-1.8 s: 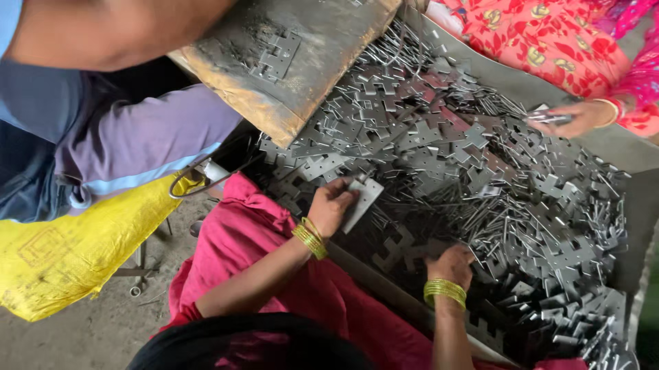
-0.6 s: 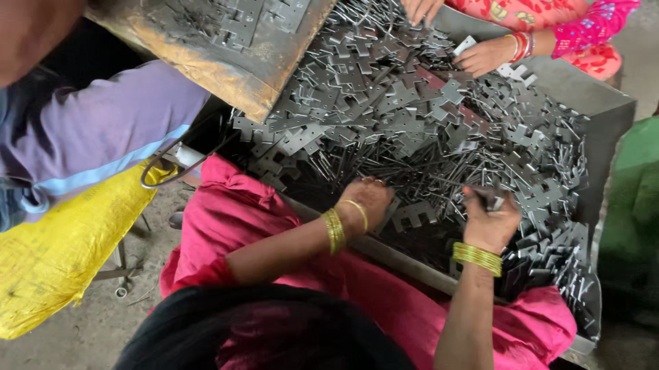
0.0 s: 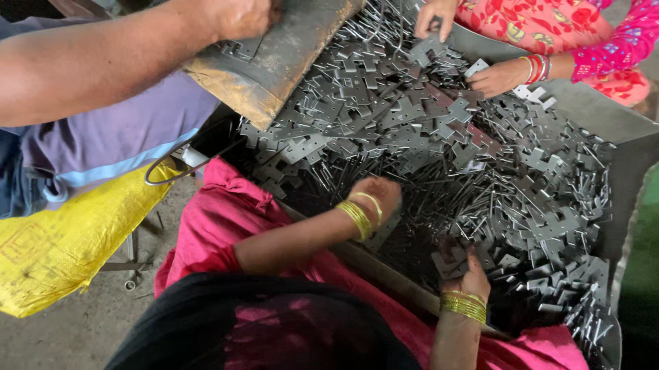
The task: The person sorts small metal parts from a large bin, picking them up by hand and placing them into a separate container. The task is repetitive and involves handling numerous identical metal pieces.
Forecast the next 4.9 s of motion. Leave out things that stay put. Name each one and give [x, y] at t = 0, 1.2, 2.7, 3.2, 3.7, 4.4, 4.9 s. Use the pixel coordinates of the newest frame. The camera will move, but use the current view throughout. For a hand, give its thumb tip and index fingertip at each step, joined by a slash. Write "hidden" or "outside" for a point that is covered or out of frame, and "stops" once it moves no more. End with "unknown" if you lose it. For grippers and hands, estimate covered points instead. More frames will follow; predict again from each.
steel butt hinge: [450, 261] [397, 230] [312, 154] [287, 102] [258, 41] stops
steel butt hinge: hidden hidden hidden [434, 196] [397, 227] [417, 227] [382, 223]
left hand: [383, 200]/[385, 193] [405, 200]/[400, 174] [305, 158]/[310, 141] [303, 70]/[289, 45] [375, 142]/[374, 134] [421, 204]/[416, 199] [373, 217]/[378, 207]
right hand: [471, 247]/[462, 238] [423, 219]/[400, 208] [391, 183]/[400, 179] [418, 193]/[425, 190] [413, 207]/[411, 201] [436, 219]/[417, 211] [429, 214]/[424, 214]

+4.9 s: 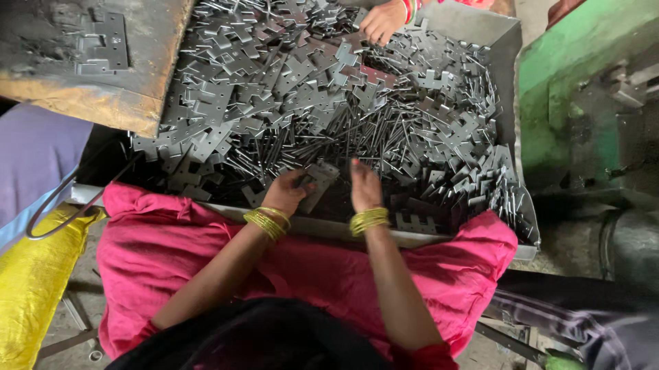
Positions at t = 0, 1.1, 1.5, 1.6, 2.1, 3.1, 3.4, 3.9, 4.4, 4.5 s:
steel butt hinge: [319, 185] [221, 112] [142, 58] [115, 40] [115, 40] hidden hidden hidden hidden hidden
steel butt hinge: hidden hidden [400, 152] [404, 139] [309, 171] [243, 154] [225, 126] [131, 28] [109, 50] [109, 50]
notched steel hinge leaf: [271, 187] [271, 187] [271, 187] [271, 187] [271, 187] [271, 187] [271, 187] [275, 186] [394, 167] [398, 168]
left hand: [310, 184]/[312, 173] [215, 115]/[210, 106] [132, 45]/[81, 5] [210, 91]/[189, 71] [297, 157]/[305, 143] [239, 156]/[235, 139] [223, 131]/[219, 115] [137, 48]/[99, 20] [220, 107]/[216, 81] [220, 105]/[214, 81]
right hand: [356, 161]/[354, 163] [386, 155]/[388, 154] [384, 149]/[394, 144] [391, 135]/[398, 135] [321, 153]/[316, 142] [291, 189]/[272, 181] [311, 170]/[323, 166] [293, 174]/[304, 172] [415, 162]/[406, 154] [412, 160]/[404, 154]

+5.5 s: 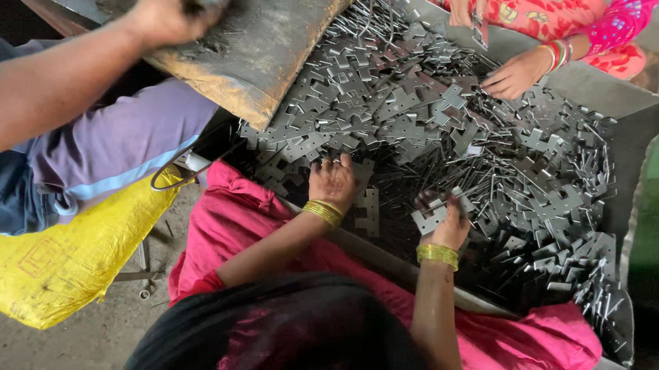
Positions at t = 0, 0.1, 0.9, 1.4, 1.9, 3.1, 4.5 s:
notched steel hinge leaf: [442, 212] [431, 215] [414, 214] [400, 215] [355, 189] [259, 43] hidden
left hand: [355, 170]/[344, 160] [355, 165]/[348, 161] [380, 200]/[375, 191] [387, 222]/[388, 192] [354, 195]/[352, 171] [372, 193]/[375, 188] [331, 197]/[335, 182]
right hand: [451, 197]/[446, 196] [440, 199]/[438, 197] [404, 213]/[404, 209] [410, 200]/[400, 200] [456, 244]/[478, 238] [404, 212]/[431, 210] [418, 186]/[428, 193]

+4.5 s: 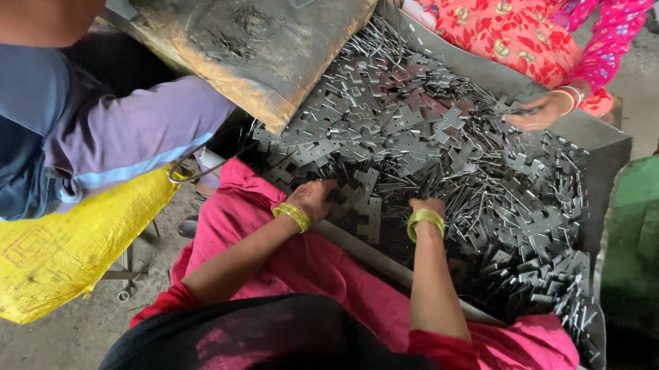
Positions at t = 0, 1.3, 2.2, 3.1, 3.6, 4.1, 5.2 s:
steel butt hinge: hidden [464, 214] [371, 187] [261, 31] hidden hidden hidden
left hand: [332, 205]/[336, 191] [327, 205]/[332, 184] [367, 189]/[369, 174] [369, 214]/[380, 195] [525, 276]/[516, 253] [537, 291]/[526, 267] [522, 267]/[516, 261]
right hand: [412, 200]/[420, 208] [448, 207]/[456, 209] [408, 157]/[381, 166] [439, 266]/[445, 258] [520, 304]/[554, 310] outside outside

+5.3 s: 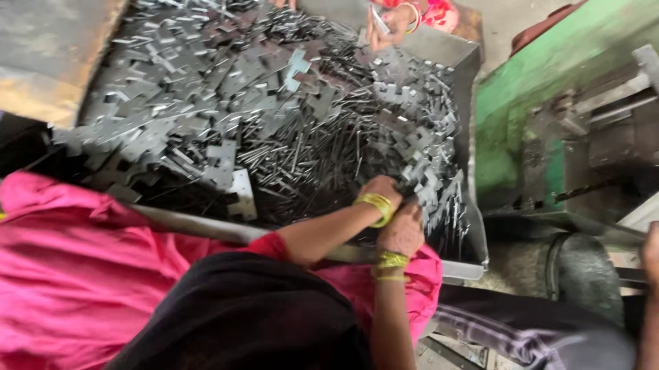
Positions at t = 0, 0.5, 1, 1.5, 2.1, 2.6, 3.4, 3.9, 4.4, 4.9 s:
steel butt hinge: hidden hidden hidden hidden hidden [325, 150] [280, 171] [227, 178] [196, 172] [93, 69]
notched steel hinge leaf: hidden hidden hidden hidden hidden hidden hidden hidden [369, 176] [289, 170]
left hand: [401, 195]/[395, 190] [298, 161]/[293, 161] [246, 158]/[242, 149] [273, 217]/[276, 194] [223, 173]/[218, 162] [243, 160]/[239, 139] [282, 176]/[281, 152] [232, 178]/[229, 157] [212, 175]/[208, 156] [123, 89]/[101, 67]
right hand: [434, 205]/[445, 199] [315, 197]/[325, 179] [312, 197]/[323, 185] [297, 178]/[277, 176] [279, 142]/[285, 144] [328, 145]/[335, 141] [301, 178]/[289, 174] [343, 189]/[348, 171] [358, 171]/[361, 161] [301, 170]/[296, 166]

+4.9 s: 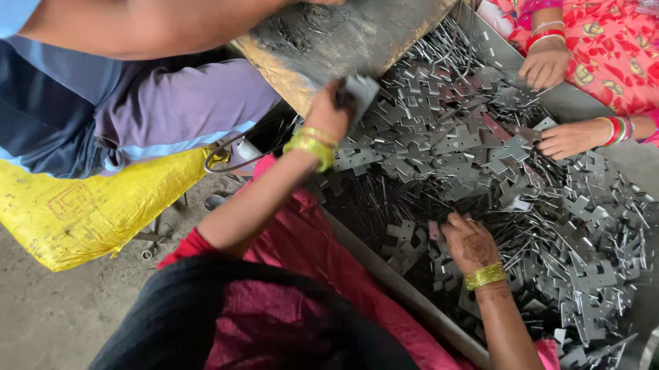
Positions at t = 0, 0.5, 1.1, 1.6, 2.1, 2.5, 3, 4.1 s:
steel butt hinge: [358, 98] [330, 48] [330, 48] hidden hidden hidden hidden hidden
notched steel hinge leaf: [438, 230] [476, 237] [411, 228] [425, 221] [397, 221] [372, 110] [332, 49] [332, 49]
notched steel hinge leaf: hidden hidden hidden hidden hidden hidden [457, 244] [523, 240]
left hand: [346, 106]/[340, 83] [406, 168]/[406, 159] [393, 214]/[396, 199] [394, 244]/[401, 212] [388, 225]/[393, 209] [359, 115]/[356, 105] [383, 166]/[388, 157] [389, 229]/[399, 224]
right hand: [448, 235]/[444, 228] [483, 223]/[482, 222] [433, 224]/[412, 221] [419, 223]/[414, 218] [479, 284]/[487, 262] [490, 265]/[497, 251] [436, 247]/[459, 240] [492, 233]/[496, 227]

